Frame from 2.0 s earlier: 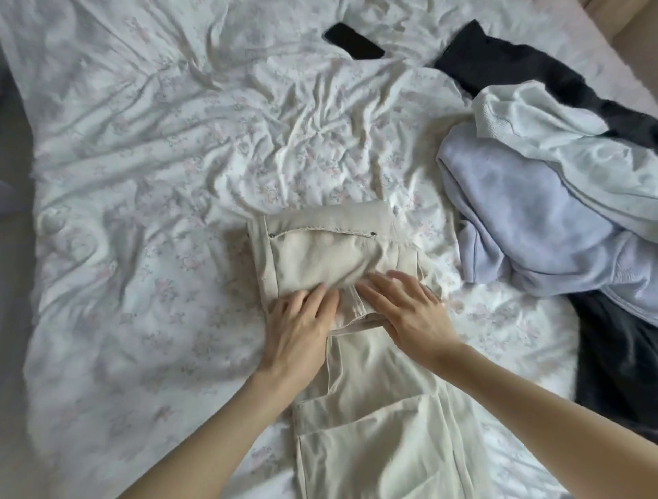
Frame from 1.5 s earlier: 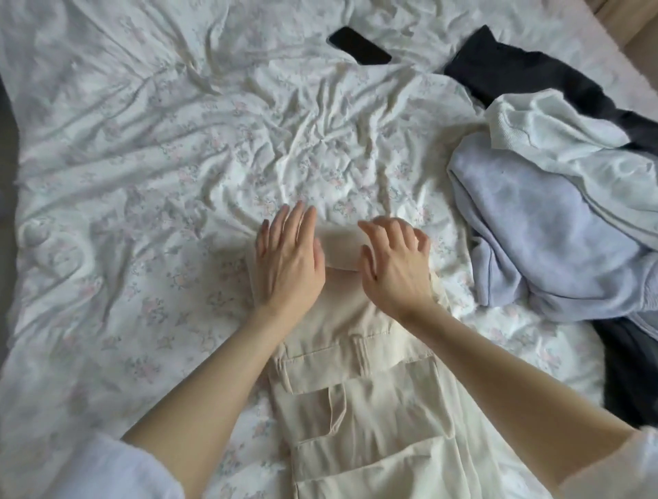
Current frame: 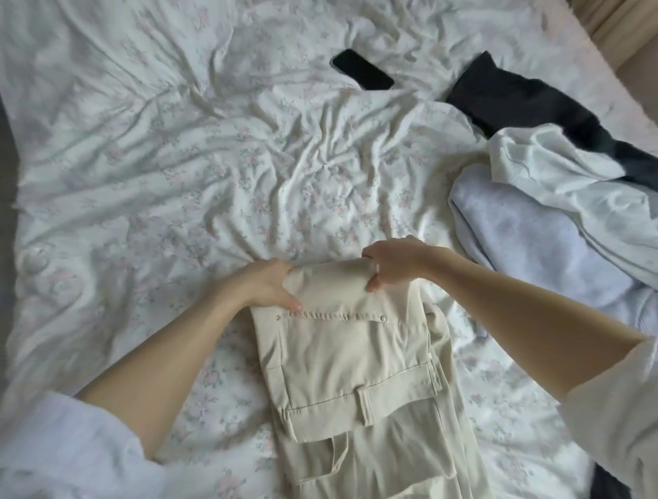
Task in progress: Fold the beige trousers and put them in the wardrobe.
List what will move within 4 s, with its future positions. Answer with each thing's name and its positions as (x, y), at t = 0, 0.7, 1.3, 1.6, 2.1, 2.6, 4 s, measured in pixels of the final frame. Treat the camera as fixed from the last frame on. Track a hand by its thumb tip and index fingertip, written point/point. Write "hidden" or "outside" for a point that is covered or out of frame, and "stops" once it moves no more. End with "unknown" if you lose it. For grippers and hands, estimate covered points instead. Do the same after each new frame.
beige trousers: (365, 386) (343, 307) (377, 417) (375, 422) (366, 389) (359, 350) (363, 452)
left hand: (303, 309)/(296, 286) (259, 129)/(238, 98) (327, 461)/(322, 400) (330, 415)/(317, 389) (313, 323)/(296, 269) (294, 258)/(277, 232) (347, 422)/(336, 379)
right hand: (364, 288)/(364, 265) (377, 108)/(369, 90) (429, 401)/(410, 359) (403, 387)/(388, 367) (358, 300)/(344, 248) (374, 224)/(382, 215) (371, 434)/(361, 383)

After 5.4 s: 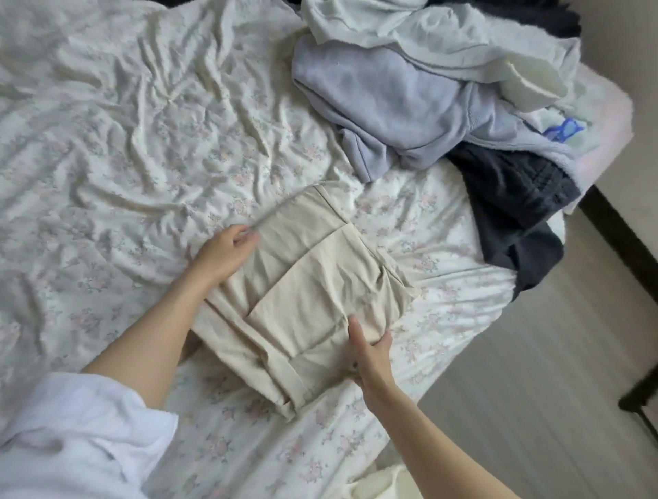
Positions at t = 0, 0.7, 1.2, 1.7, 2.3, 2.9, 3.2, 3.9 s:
beige trousers: (303, 298) (251, 328) (254, 324) (241, 330) outside hidden hidden hidden
left hand: (256, 232)/(246, 224) (158, 321)/(137, 327) (213, 374)/(189, 374) (165, 346)/(153, 369) unknown
right hand: (347, 315)/(377, 320) (311, 303)/(347, 265) (235, 266)/(237, 213) (252, 284)/(274, 269) outside unknown

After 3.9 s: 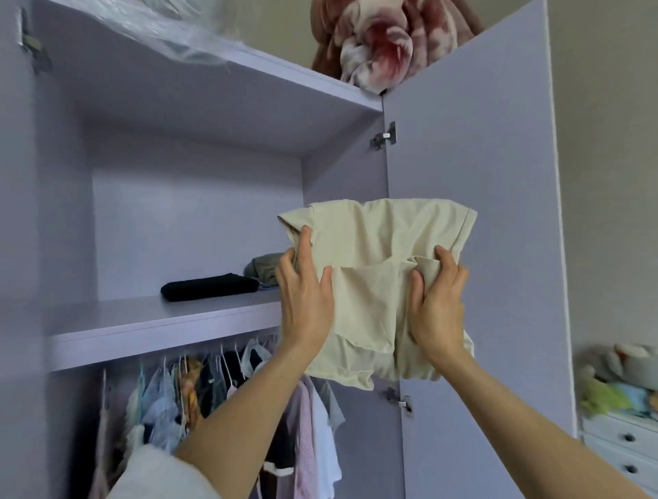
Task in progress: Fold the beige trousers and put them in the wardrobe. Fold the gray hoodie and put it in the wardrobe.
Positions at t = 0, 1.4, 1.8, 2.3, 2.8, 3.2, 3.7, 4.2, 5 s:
beige trousers: (372, 288) (130, 289) (144, 293) (152, 285) (157, 298) (165, 298) (162, 292) (171, 295) hidden
left hand: (327, 265)/(305, 226) (100, 257)/(102, 237) (114, 274)/(107, 257) (115, 267)/(104, 260) (107, 267)/(106, 275) (112, 272)/(108, 285) (123, 286)/(114, 292) (100, 462)/(84, 436) unknown
right hand: (415, 269)/(434, 246) (134, 272)/(139, 269) (164, 279)/(170, 278) (169, 261)/(168, 259) (173, 283)/(187, 281) (185, 276)/(189, 278) (149, 299)/(139, 290) (155, 445)/(139, 444) unknown

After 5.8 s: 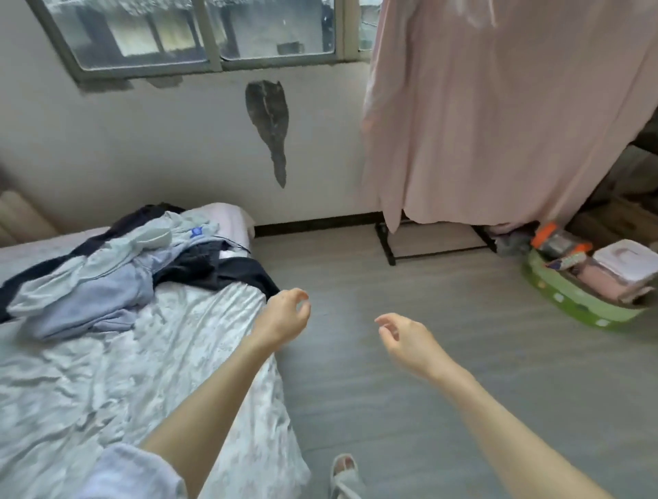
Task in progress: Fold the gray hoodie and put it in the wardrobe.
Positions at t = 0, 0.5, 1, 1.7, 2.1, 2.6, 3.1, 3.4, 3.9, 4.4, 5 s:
light gray hoodie with dog print: (113, 257) (113, 257) (113, 257) (114, 223) (99, 199) (53, 323) (163, 369) (179, 375) (175, 375) (189, 304) (269, 198)
left hand: (304, 303)/(306, 298) (190, 241)/(192, 241) (145, 244)/(132, 246) (84, 232)/(91, 228) (64, 202)/(71, 204) outside (164, 387)/(132, 412) (242, 360)/(209, 369) (208, 392)/(205, 383) (126, 357)/(119, 333) (147, 159)/(145, 125)
right hand: (382, 327)/(375, 320) (257, 229)/(252, 231) (190, 224)/(188, 225) (121, 221)/(118, 219) (120, 197)/(114, 201) outside (185, 334)/(174, 331) (219, 325)/(211, 310) (211, 317)/(215, 313) (177, 250)/(180, 250) (205, 92)/(191, 86)

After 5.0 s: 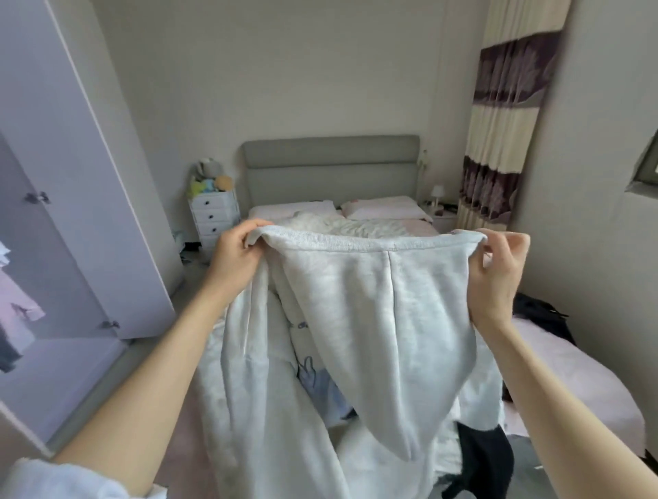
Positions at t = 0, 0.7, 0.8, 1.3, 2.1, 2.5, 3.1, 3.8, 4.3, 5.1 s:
light gray hoodie with dog print: (350, 365) (317, 340) (310, 312) (314, 332) (323, 314) (325, 343) (315, 349) (333, 330) (348, 325) (370, 307)
left hand: (261, 240)/(280, 225) (261, 300)/(262, 297) (261, 271)/(260, 266) (291, 310)/(286, 298) (303, 287)/(298, 281) (298, 358)/(292, 339) (252, 354)/(255, 348) (378, 340)/(369, 332) (399, 331)/(404, 316) (435, 321)/(430, 318)
right hand: (478, 247)/(469, 233) (394, 277)/(394, 283) (371, 260)/(372, 261) (338, 323)/(344, 303) (338, 279)/(343, 273) (366, 353)/(369, 344) (382, 368)/(384, 374) (421, 313)/(420, 317) (439, 357)/(440, 351) (497, 347)/(497, 348)

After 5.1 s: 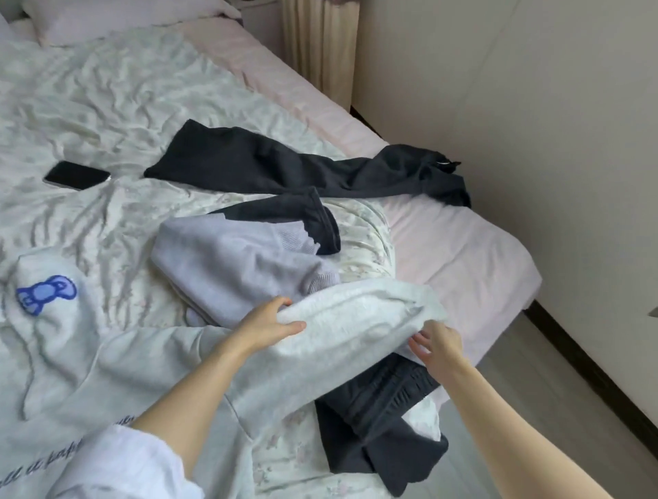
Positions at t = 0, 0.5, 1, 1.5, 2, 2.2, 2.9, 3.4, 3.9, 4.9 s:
light gray hoodie with dog print: (134, 401) (155, 388) outside outside outside (62, 493) outside outside outside outside
left hand: (306, 323)/(294, 303) (299, 253)/(302, 251) outside outside outside outside outside outside outside outside
right hand: (421, 327)/(418, 324) (420, 250)/(420, 263) outside (131, 413)/(121, 395) (176, 343)/(192, 345) (173, 320)/(176, 307) outside outside outside outside

